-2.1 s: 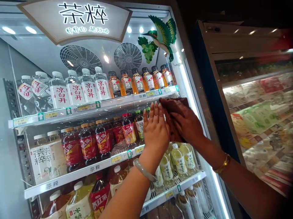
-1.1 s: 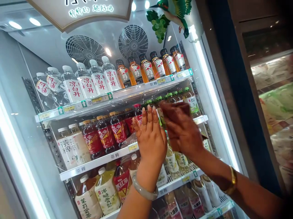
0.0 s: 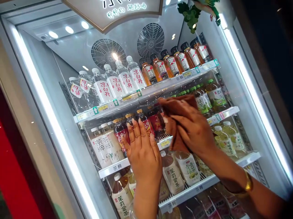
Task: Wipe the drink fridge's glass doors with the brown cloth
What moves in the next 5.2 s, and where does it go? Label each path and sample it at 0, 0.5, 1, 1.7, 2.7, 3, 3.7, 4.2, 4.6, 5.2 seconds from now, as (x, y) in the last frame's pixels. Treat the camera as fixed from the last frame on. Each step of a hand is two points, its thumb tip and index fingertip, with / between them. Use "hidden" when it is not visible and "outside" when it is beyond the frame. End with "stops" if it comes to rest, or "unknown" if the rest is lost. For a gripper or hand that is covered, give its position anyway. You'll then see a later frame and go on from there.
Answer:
brown cloth: (179, 118) (173, 128) (153, 146) (129, 148) (107, 184) (80, 179) outside outside outside (156, 203)
left hand: (151, 137)/(142, 120) (144, 142)/(138, 125) (128, 155)/(121, 135) (104, 168)/(95, 150) (73, 196)/(59, 178) (70, 202)/(65, 178) outside outside outside/(127, 217) outside/(138, 208)
right hand: (175, 125)/(168, 118) (167, 137)/(161, 125) (148, 155)/(141, 148) (127, 158)/(119, 150) (103, 191)/(94, 185) (67, 202)/(65, 191) outside outside outside (162, 209)/(153, 203)

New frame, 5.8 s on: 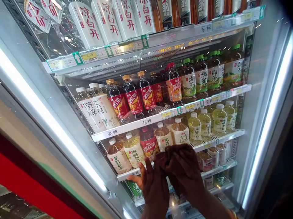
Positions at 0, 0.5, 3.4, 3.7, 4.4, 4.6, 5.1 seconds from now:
brown cloth: (175, 162) (181, 158) outside outside outside outside hidden
left hand: (157, 174)/(158, 162) (170, 168)/(172, 154) outside outside outside outside outside
right hand: (174, 167)/(167, 162) (183, 164)/(175, 160) outside outside outside outside unknown

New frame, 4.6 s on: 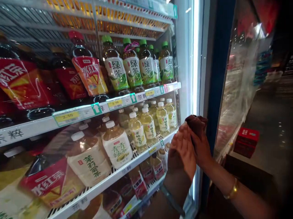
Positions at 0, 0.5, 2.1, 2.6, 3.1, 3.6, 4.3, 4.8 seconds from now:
brown cloth: (196, 127) hidden (176, 49) (161, 44) (142, 40) (76, 41) (20, 16) hidden
left hand: (185, 145)/(190, 128) (170, 124)/(173, 106) (166, 42)/(166, 12) (146, 44)/(146, 12) (97, 36)/outside (32, 31)/outside unknown

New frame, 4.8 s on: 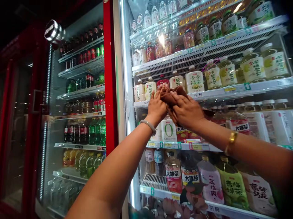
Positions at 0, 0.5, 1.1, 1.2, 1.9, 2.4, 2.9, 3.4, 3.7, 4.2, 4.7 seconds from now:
brown cloth: (176, 101) (154, 102) (145, 102) (140, 106) (141, 105) (149, 109) (153, 122) (159, 129) (175, 124) (185, 133) (198, 142)
left hand: (167, 100)/(167, 88) (148, 102)/(146, 92) (133, 110)/(132, 101) (132, 111)/(132, 104) (130, 116)/(129, 106) (137, 125)/(132, 116) (148, 130)/(145, 121) (158, 132)/(152, 120) (157, 133)/(153, 121) (181, 138)/(176, 127) (188, 142)/(184, 127)
right hand: (173, 105)/(172, 103) (154, 110)/(151, 107) (139, 106)/(138, 103) (136, 111)/(135, 107) (137, 112)/(137, 110) (146, 121)/(145, 117) (153, 133)/(151, 127) (161, 140)/(159, 136) (170, 135)/(169, 130) (189, 145)/(184, 139) (200, 155)/(197, 152)

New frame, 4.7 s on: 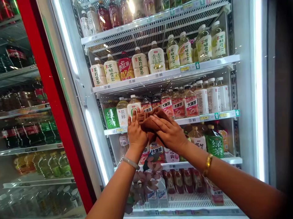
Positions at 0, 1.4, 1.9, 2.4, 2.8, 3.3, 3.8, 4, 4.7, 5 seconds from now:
brown cloth: (156, 122) (187, 119) (196, 115) (210, 109) (200, 111) (189, 119) (205, 120) (195, 120) (210, 126) (209, 110)
left hand: (149, 123)/(144, 110) (159, 122)/(157, 109) (160, 123)/(160, 109) (160, 123)/(160, 110) (161, 121)/(157, 107) (206, 121)/(200, 102) (220, 122)/(227, 106) (206, 119)/(215, 104) (222, 129)/(231, 111) (220, 111)/(229, 93)
right hand: (155, 133)/(155, 131) (179, 128)/(179, 125) (191, 122)/(187, 118) (200, 116)/(214, 103) (198, 115)/(196, 105) (209, 120)/(201, 109) (218, 110)/(219, 95) (216, 110)/(220, 95) (221, 107)/(234, 90) (223, 106)/(233, 89)

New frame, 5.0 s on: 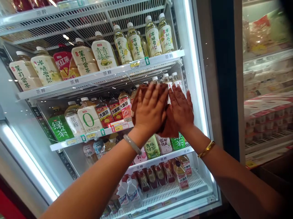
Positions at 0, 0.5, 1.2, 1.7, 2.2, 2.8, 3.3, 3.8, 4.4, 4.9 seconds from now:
brown cloth: (155, 109) (157, 113) (153, 108) (155, 96) (166, 97) (173, 109) (182, 124) (183, 136) (181, 140) (197, 137)
left hand: (165, 110)/(168, 91) (166, 114)/(173, 97) (165, 110)/(172, 93) (172, 109)/(172, 87) (180, 109)/(184, 85) (186, 121)/(191, 102) (194, 129)/(200, 113) (192, 144)/(200, 130) (195, 152)/(200, 138) (208, 140)/(211, 122)
right hand: (169, 104)/(170, 87) (170, 105)/(171, 88) (174, 102)/(171, 87) (173, 103)/(174, 87) (178, 107)/(176, 92) (184, 105)/(178, 94) (188, 105)/(184, 92) (197, 120)/(196, 107) (199, 128)/(198, 115) (220, 131)/(217, 114)

